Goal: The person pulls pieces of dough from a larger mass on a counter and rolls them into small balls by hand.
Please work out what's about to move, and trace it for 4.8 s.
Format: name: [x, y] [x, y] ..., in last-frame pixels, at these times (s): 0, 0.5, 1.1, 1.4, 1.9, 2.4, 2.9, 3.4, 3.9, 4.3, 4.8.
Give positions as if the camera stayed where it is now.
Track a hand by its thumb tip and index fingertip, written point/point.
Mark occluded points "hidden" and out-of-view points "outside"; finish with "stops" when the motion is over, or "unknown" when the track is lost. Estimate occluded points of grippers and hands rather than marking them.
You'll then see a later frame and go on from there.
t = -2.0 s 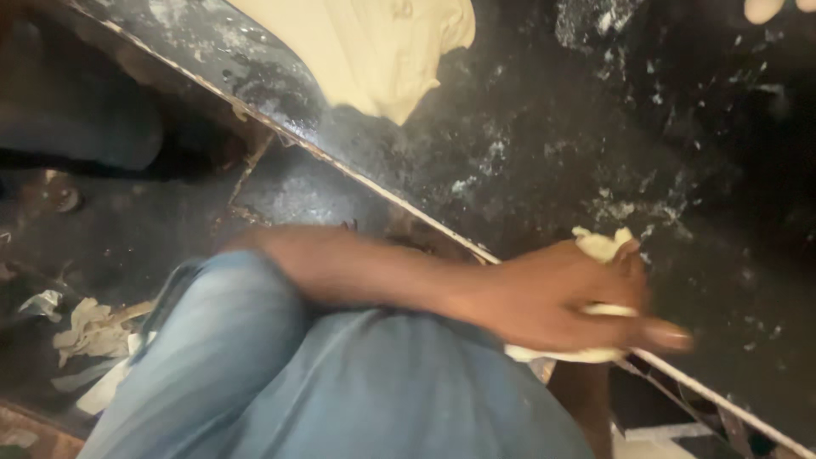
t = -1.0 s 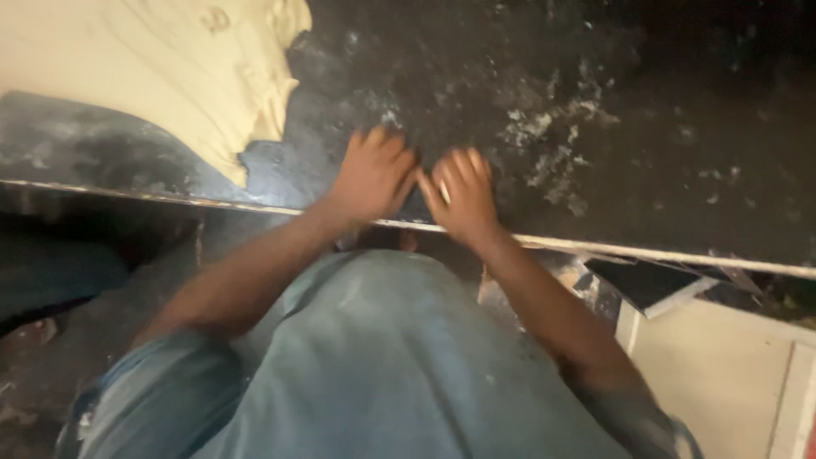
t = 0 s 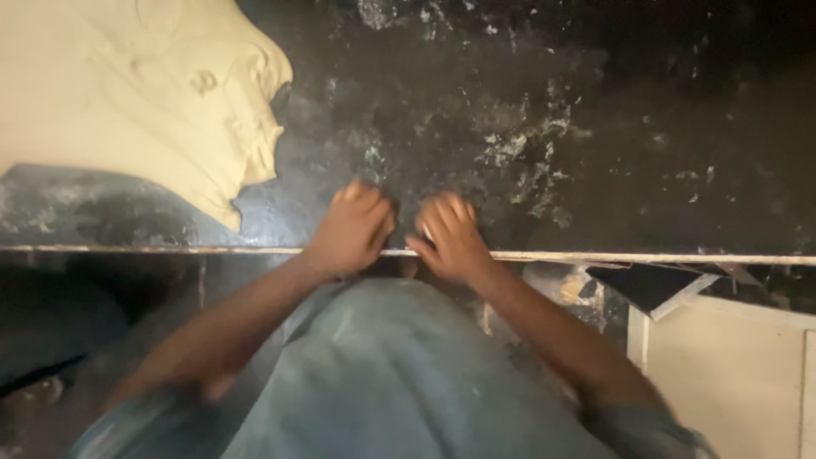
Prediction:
small dough ball: hidden hidden hidden hidden [331, 122] [357, 165] [357, 165] [357, 165] [357, 165] [346, 172] [379, 207]
small dough ball: [439, 226] [444, 220] [497, 205] [431, 197] [409, 156] [369, 224] [431, 234] [473, 174] [468, 125] [476, 144] [417, 176]
left hand: [382, 224]/[380, 209] [376, 210]/[380, 202] [349, 197]/[347, 180] [392, 195]/[389, 186] [350, 133]/[324, 121] [386, 211]/[386, 211] [311, 152]/[318, 141] [166, 82]/[159, 80] [258, 127]/[248, 120] [348, 183]/[353, 163] [363, 190]/[365, 174]
right hand: [418, 226]/[432, 211] [423, 212]/[432, 199] [487, 210]/[489, 201] [425, 195]/[436, 191] [394, 147]/[408, 140] [374, 234]/[367, 201] [430, 232]/[425, 219] [458, 137]/[475, 148] [436, 126]/[459, 123] [456, 136]/[471, 129] [361, 239]/[356, 197]

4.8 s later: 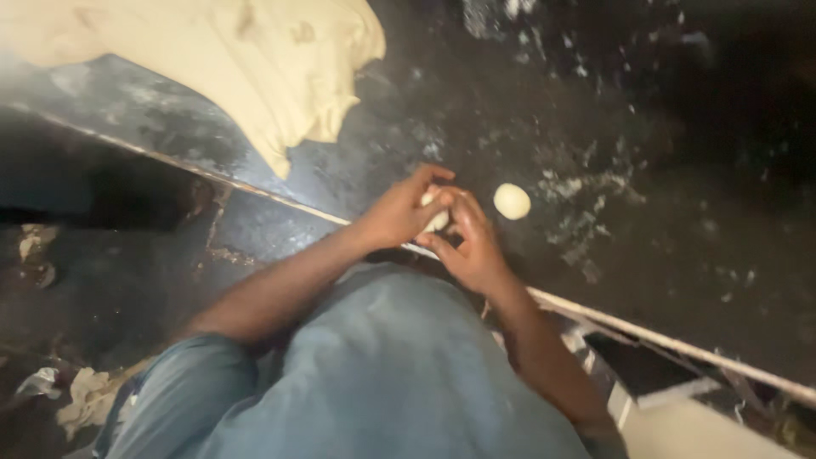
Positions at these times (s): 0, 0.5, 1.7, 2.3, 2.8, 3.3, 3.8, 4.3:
small dough ball: [435, 212] [356, 235] [422, 185] [383, 171] [386, 173] [417, 150] stops
small dough ball: [511, 200] [511, 200] [502, 212] [530, 247] [542, 240] [508, 220] [463, 227] [555, 192]
left hand: [444, 194]/[445, 179] [334, 225]/[336, 228] [441, 195]/[438, 186] [405, 191]/[409, 175] [401, 193]/[406, 182] [444, 183]/[437, 167] [452, 208]/[453, 208] [285, 41]/[274, 32]
right hand: [429, 238]/[438, 198] [381, 251]/[364, 244] [473, 215]/[490, 206] [502, 240]/[511, 225] [516, 233]/[529, 220] [482, 214]/[498, 196] [456, 228]/[464, 214] [521, 182]/[548, 174]

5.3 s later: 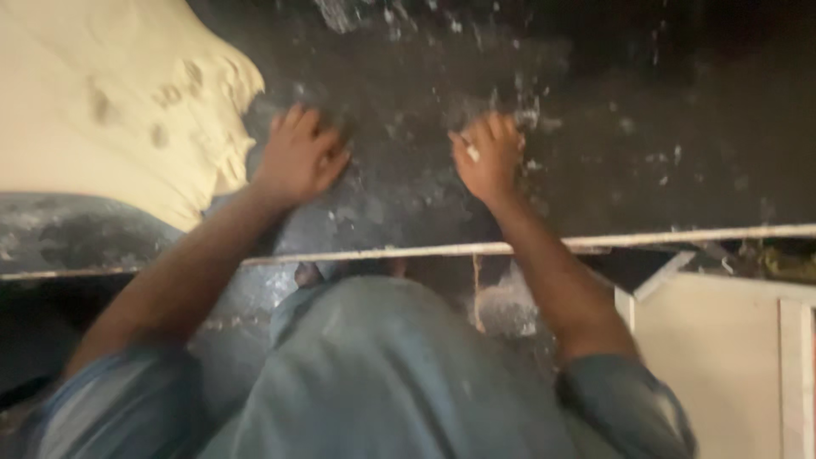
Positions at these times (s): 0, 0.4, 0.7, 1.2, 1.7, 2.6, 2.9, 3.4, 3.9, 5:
small dough ball: [309, 148] [311, 198] [363, 189] [364, 165] [318, 190] [244, 242] [291, 230] [306, 238] [313, 226] [349, 194]
small dough ball: [479, 150] [479, 216] [426, 189] [445, 159] [440, 183] [396, 181] [472, 234] [448, 253] [462, 236] [484, 172]
left hand: [348, 171]/[340, 164] [332, 210]/[336, 195] [377, 195]/[377, 182] [399, 172]/[379, 167] [339, 219]/[339, 186] [272, 235]/[265, 223] [312, 230]/[309, 205] [321, 247]/[330, 234] [332, 233]/[336, 221] [384, 204]/[372, 182]
right hand: [446, 151]/[461, 148] [458, 223]/[463, 214] [406, 195]/[418, 185] [434, 138]/[439, 140] [419, 192]/[432, 167] [376, 201]/[379, 183] [455, 226]/[465, 205] [429, 258]/[431, 239] [440, 236]/[448, 217] [532, 178]/[543, 160]

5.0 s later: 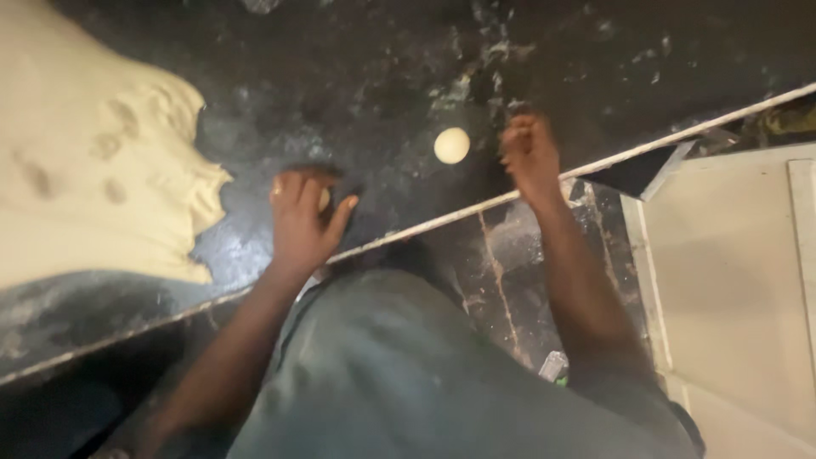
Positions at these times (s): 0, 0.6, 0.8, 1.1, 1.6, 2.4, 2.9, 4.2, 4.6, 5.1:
small dough ball: [316, 199] [307, 191] [313, 192] [308, 184] [471, 3] outside outside outside outside hidden
small dough ball: [451, 145] outside outside outside outside outside outside outside outside hidden
small dough piece: hidden hidden hidden hidden hidden hidden hidden [442, 174] [418, 146] [433, 31]
left hand: [353, 202]/[335, 183] [351, 161]/[318, 142] [358, 155]/[322, 136] [350, 149]/[316, 130] [451, 28]/outside [324, 126]/[299, 117] [326, 144]/[310, 148] [166, 227]/[121, 206] [187, 170]/[186, 188] [329, 138]/[279, 100]
right hand: [500, 141]/[508, 120] outside outside outside outside outside outside [442, 164]/[423, 167] [473, 142]/[440, 130] [454, 48]/[458, 28]

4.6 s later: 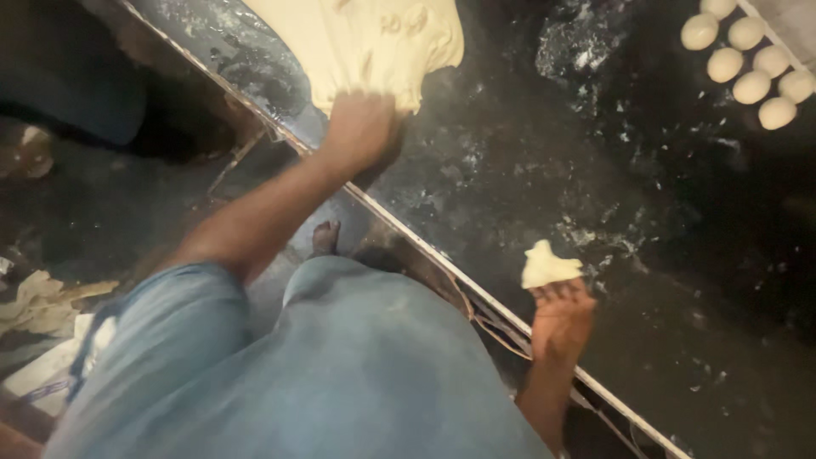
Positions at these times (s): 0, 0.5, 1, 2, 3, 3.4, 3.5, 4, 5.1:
small dough piece: [549, 266] [675, 233] [569, 286] [588, 272] [590, 242] [586, 252] [552, 235] [543, 246] [558, 290]
small dough piece: hidden [628, 159] [470, 190] [463, 187] [454, 202] [453, 200] [451, 201] [457, 200] [465, 199]
left hand: [406, 120]/[386, 125] [568, 229]/[586, 186] [491, 204]/[488, 183] [493, 204]/[494, 172] [472, 194]/[471, 183] [474, 189]/[470, 180] [472, 189]/[468, 181] [477, 182]/[472, 176] [422, 82]/[415, 60]
right hand: [596, 309]/[572, 273] [675, 256]/[688, 248] [564, 261]/[583, 260] [576, 255]/[594, 258] [562, 215]/[588, 220] [575, 225]/[589, 232] [523, 216]/[535, 225] [510, 235]/[527, 238] [537, 291]/[568, 275]

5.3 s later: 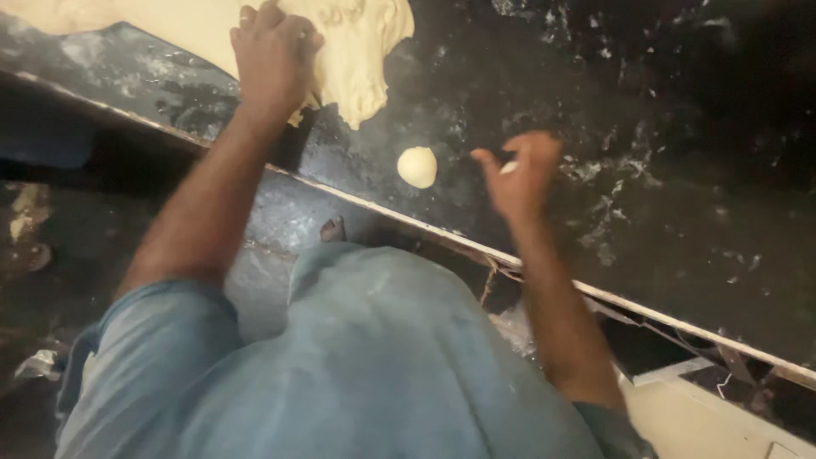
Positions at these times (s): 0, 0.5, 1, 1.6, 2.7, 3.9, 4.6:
small dough piece: [514, 166] [545, 165] [523, 188] [523, 188] [519, 263] [586, 169] [529, 248]
small dough piece: [417, 167] [430, 179] [408, 213] [295, 158] [418, 213] [465, 121] [429, 184]
left hand: [312, 43]/[308, 39] [426, 200]/[453, 174] [434, 205]/[440, 199] [311, 149]/[297, 119] [438, 227]/[438, 213] [499, 155]/[490, 140] [439, 202]/[448, 199]
right hand: [475, 158]/[508, 148] [528, 140]/[538, 153] [412, 220]/[411, 198] [365, 72]/[374, 25] [496, 265]/[507, 250] [551, 153]/[570, 157] [508, 243]/[522, 231]

